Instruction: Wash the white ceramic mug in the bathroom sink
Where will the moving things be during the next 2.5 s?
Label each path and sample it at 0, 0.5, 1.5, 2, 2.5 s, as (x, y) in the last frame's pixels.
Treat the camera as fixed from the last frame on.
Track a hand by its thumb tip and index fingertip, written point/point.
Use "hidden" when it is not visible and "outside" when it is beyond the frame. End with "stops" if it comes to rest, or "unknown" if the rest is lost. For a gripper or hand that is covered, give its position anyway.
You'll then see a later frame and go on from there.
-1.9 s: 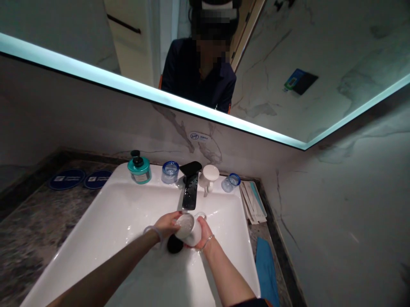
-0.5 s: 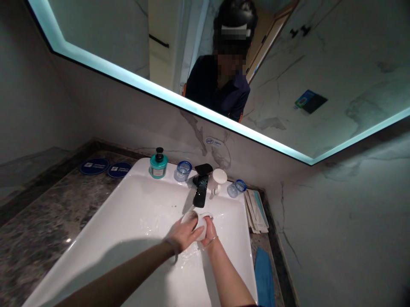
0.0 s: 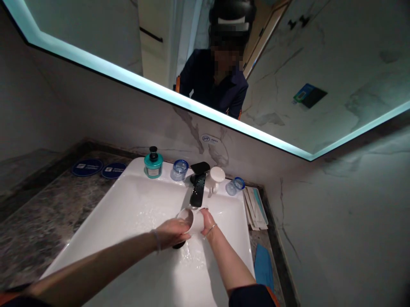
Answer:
white ceramic mug: (193, 222) (195, 227) (194, 231) (192, 229) (219, 234)

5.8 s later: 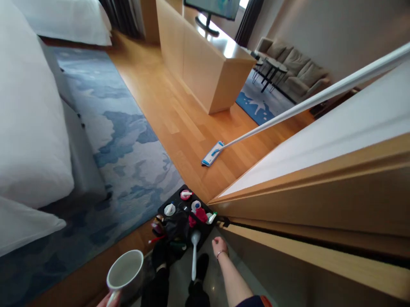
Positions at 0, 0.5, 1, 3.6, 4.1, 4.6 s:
white and green spray bottle: (211, 218) (210, 214) (213, 210) outside hidden hidden
right hand: (212, 245)/(212, 244) (208, 217)/(210, 216) (216, 214)/(217, 211) outside unknown

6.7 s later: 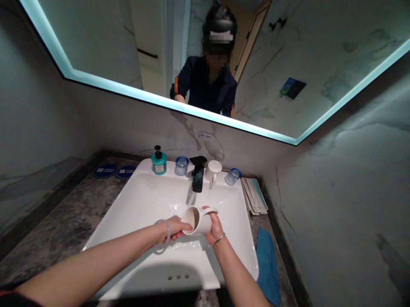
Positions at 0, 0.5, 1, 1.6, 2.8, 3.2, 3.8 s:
white ceramic mug: (197, 221) (197, 220) (200, 215) (199, 212) (199, 217) (197, 225) (217, 261)
right hand: (204, 212)/(203, 212) (205, 211)/(204, 210) (211, 207)/(208, 205) (209, 206)/(208, 204) (205, 208)/(203, 208) (208, 210)/(205, 212) (230, 242)/(223, 242)

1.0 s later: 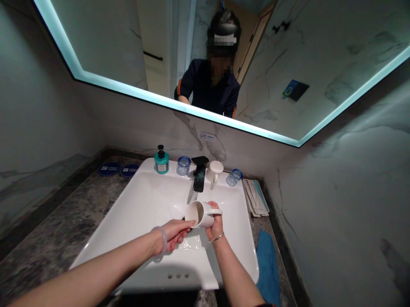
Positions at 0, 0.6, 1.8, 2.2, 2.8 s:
white ceramic mug: (201, 215) (200, 212) (199, 217) (198, 225) (217, 261)
left hand: (195, 221)/(183, 232) (200, 220)/(199, 221) (204, 217)/(204, 218) (178, 226)/(191, 229) unknown
right hand: (212, 207)/(209, 205) (210, 205)/(208, 204) (206, 208)/(204, 207) (208, 210)/(206, 211) (230, 242)/(223, 242)

